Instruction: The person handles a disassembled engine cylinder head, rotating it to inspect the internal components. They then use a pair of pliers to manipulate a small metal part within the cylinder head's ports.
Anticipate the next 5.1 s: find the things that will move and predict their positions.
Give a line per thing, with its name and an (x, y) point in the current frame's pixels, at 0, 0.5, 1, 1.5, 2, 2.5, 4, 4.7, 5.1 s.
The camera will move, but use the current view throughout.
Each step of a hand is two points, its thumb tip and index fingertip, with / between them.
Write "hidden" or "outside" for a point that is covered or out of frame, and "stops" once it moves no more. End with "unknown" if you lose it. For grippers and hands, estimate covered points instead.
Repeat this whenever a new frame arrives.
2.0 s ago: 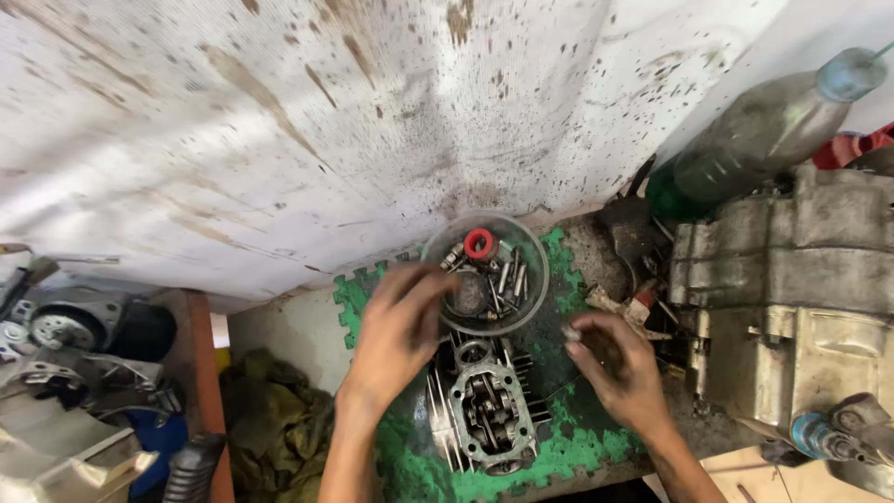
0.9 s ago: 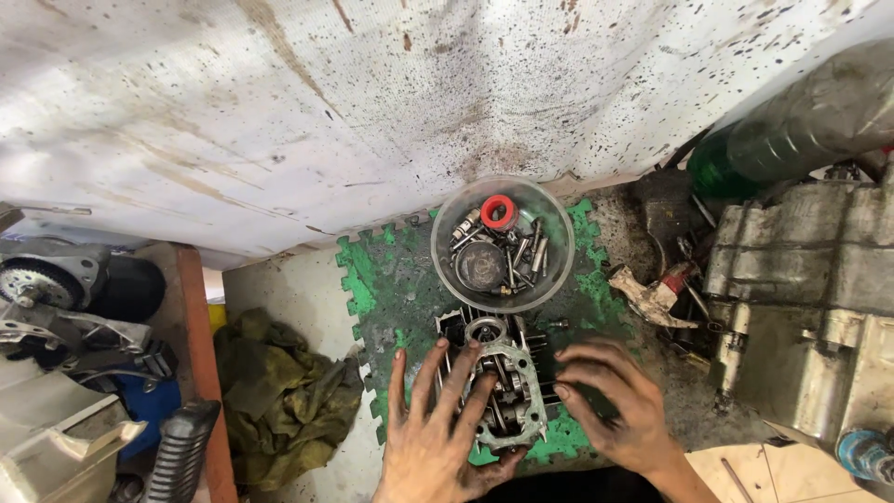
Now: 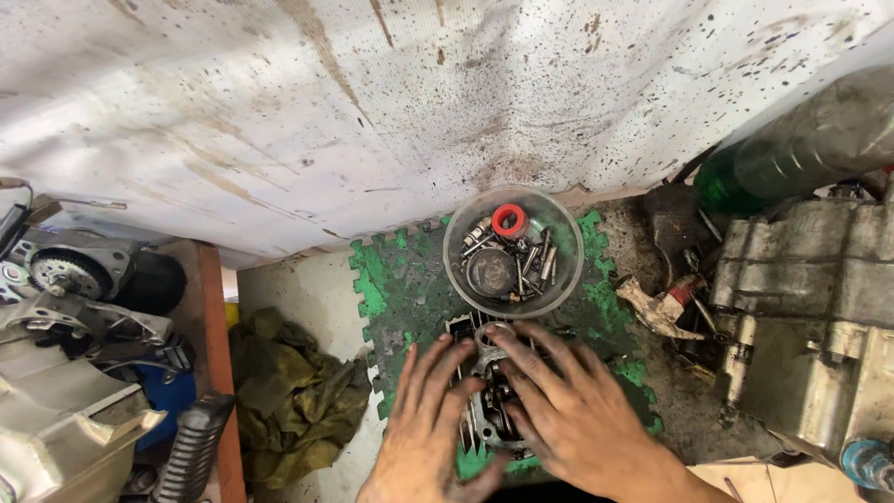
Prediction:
metal rocker arm: hidden hidden hidden (511, 384) (516, 388) (513, 390) (578, 356) (572, 352) (571, 347)
left hand: (509, 465)/(480, 380) (503, 405)/(495, 321) (491, 409)/(505, 329) (480, 384)/(506, 323) (485, 382)/(508, 334) (484, 385)/(506, 339) (491, 353)/(497, 335) (469, 397)/(445, 346) (489, 413)/(437, 342)
right hand: (512, 413)/(510, 362) (542, 402)/(544, 372) (543, 397)/(545, 373) (516, 420)/(534, 402) (518, 422)/(537, 413) (516, 415)/(540, 409) (600, 369)/(596, 362) (578, 369)/(593, 355) (525, 414)/(549, 335)

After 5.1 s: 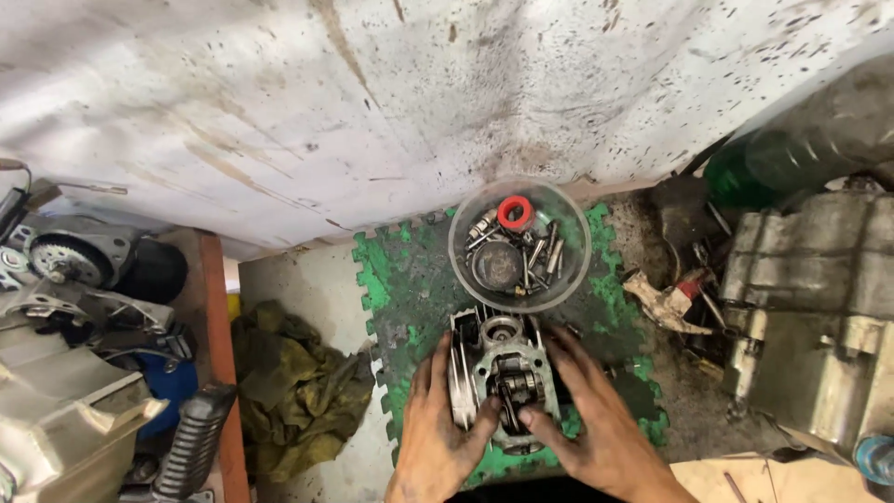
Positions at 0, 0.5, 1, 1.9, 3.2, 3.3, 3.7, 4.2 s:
finned metal cylinder head: (506, 386) (504, 416) (506, 419) (508, 422) (535, 432) (539, 439) (545, 450) (547, 443)
left hand: (492, 410)/(440, 338) (510, 454)/(442, 378) (503, 456)/(442, 391) (507, 460)/(451, 396) (427, 431)/(421, 331) (431, 442)/(425, 335) (447, 464)/(434, 353) (452, 484)/(433, 389)
right hand: (528, 413)/(553, 334) (538, 453)/(546, 382) (564, 463)/(553, 392) (509, 447)/(510, 393) outside/(634, 392) (590, 480)/(630, 396) (616, 467)/(639, 439) (643, 437)/(632, 385)

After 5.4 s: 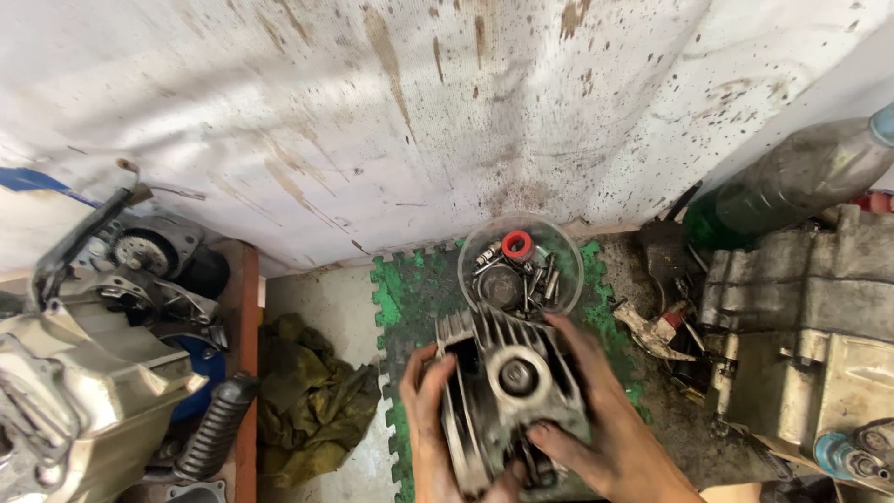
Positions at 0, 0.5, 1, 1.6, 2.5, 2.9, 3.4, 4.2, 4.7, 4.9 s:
finned metal cylinder head: (513, 401) (479, 377) (490, 378) (498, 361) stops
left hand: (517, 449)/(442, 359) (452, 386)/(428, 334) (463, 385)/(436, 344) (448, 407)/(442, 397) (497, 444)/(466, 410) (495, 428)/(461, 398) (479, 430)/(454, 409) (519, 428)/(495, 377) (515, 428)/(483, 384) (515, 424)/(462, 381)
right hand: (531, 430)/(551, 320) (519, 354)/(508, 313) (528, 364)/(533, 325) (559, 395)/(557, 374) (594, 354)/(591, 333) (590, 397)/(583, 379) (583, 387)/(575, 379) (575, 368)/(581, 341) (516, 402)/(518, 380) (517, 401)/(518, 383)

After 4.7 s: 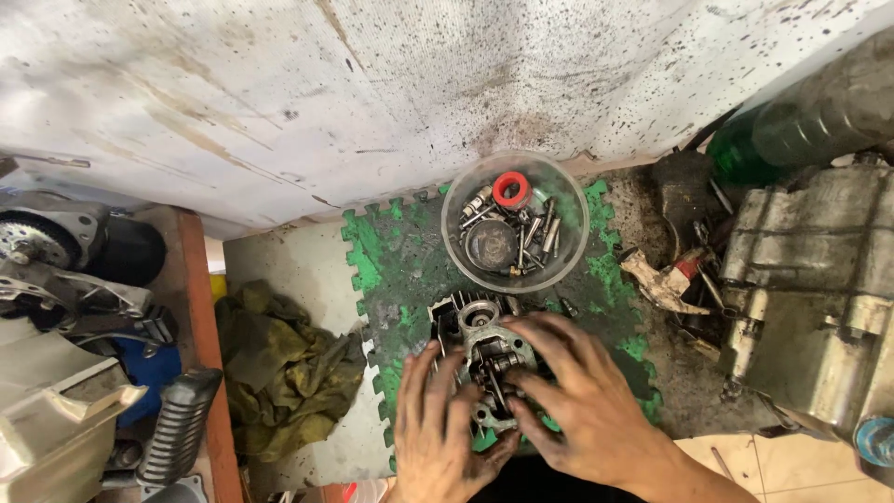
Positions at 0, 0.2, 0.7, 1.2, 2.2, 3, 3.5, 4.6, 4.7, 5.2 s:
steel camshaft with bearing: hidden hidden hidden hidden (475, 386) (471, 386) (459, 391) (460, 401) (461, 404) (454, 393)
left hand: (511, 433)/(473, 386) (510, 424)/(449, 383) (504, 439)/(412, 387) (499, 439)/(428, 395) (442, 416)/(422, 365) (441, 422)/(429, 381) (435, 424)/(418, 385) (438, 431)/(422, 399) (440, 432)/(419, 403) (440, 419)/(428, 376)
right hand: (512, 407)/(515, 381) (513, 404)/(515, 382) (547, 387)/(539, 346) (551, 388)/(544, 344) (538, 418)/(540, 345) (501, 419)/(509, 398) stops

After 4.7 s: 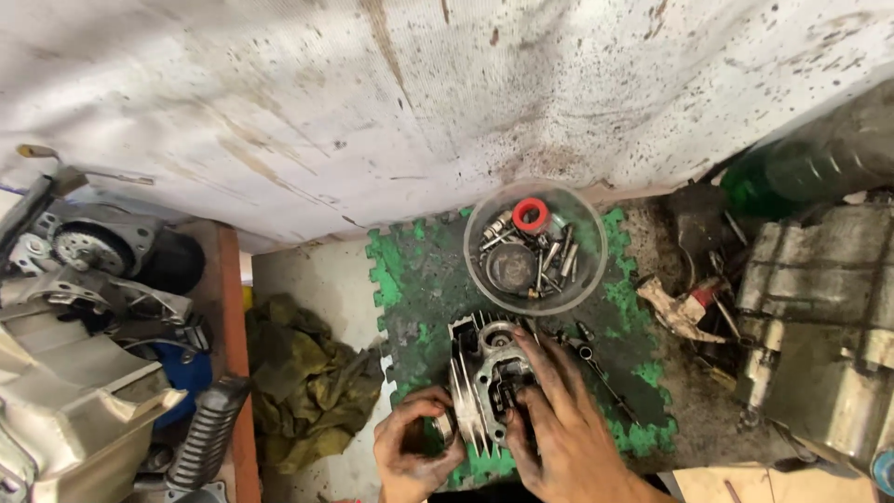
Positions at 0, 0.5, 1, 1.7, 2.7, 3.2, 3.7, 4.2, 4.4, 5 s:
finned metal cylinder head: (506, 386) (506, 387) (502, 389) (506, 388) (509, 385) (515, 383) (515, 387) (534, 418) stops
steel camshaft with bearing: (478, 408) (470, 397) (465, 401) (467, 407) (463, 402) (455, 402) (414, 401) (508, 389) (548, 379) (554, 371)
left hand: (456, 435)/(436, 405) (456, 422)/(445, 379) (458, 414)/(438, 378) (458, 419)/(438, 385) (454, 416)/(436, 382) (457, 415)/(436, 384) (407, 414)/(379, 391) (495, 397)/(470, 355) (525, 426)/(504, 345) (539, 381)/(518, 326)
right hand: (513, 418)/(526, 405) (516, 422)/(524, 404) (519, 438)/(525, 412) (522, 436)/(518, 393) (548, 383)/(530, 364) (573, 406)/(568, 391) (574, 384)/(569, 365) (552, 425)/(559, 372) (590, 396)/(589, 349) (574, 394)/(590, 359)

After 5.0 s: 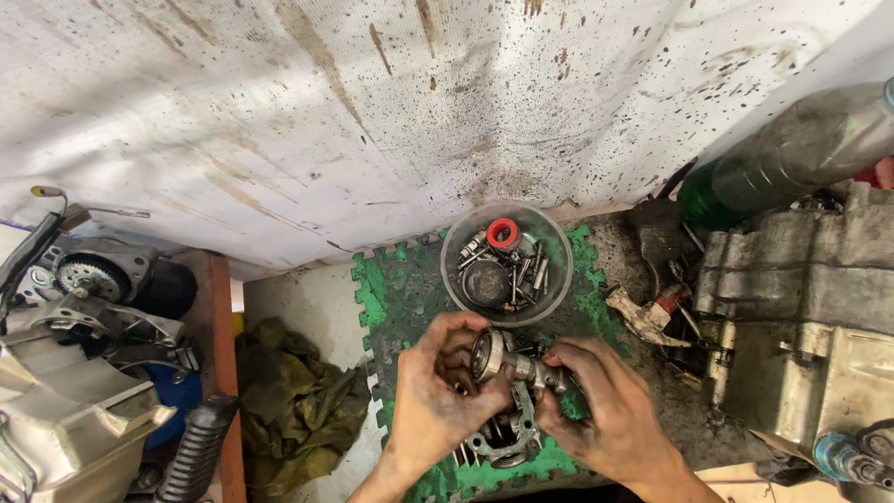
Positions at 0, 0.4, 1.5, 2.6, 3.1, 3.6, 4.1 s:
finned metal cylinder head: (492, 408) (492, 408) (492, 408) (467, 388) stops
steel camshaft with bearing: (517, 365) (515, 354) (506, 243) (487, 245) stops
left hand: (504, 376)/(484, 325) (503, 368)/(490, 315) (429, 376)/(421, 355) (501, 461)/(475, 391) (501, 463)/(480, 394) (505, 471)/(473, 388) (510, 459)/(475, 389)
right hand: (541, 390)/(552, 355) (544, 383)/(549, 345) (524, 274)/(540, 248) (505, 426)/(505, 403) (507, 422)/(511, 409) (510, 424)/(507, 411) (512, 429)/(503, 411)

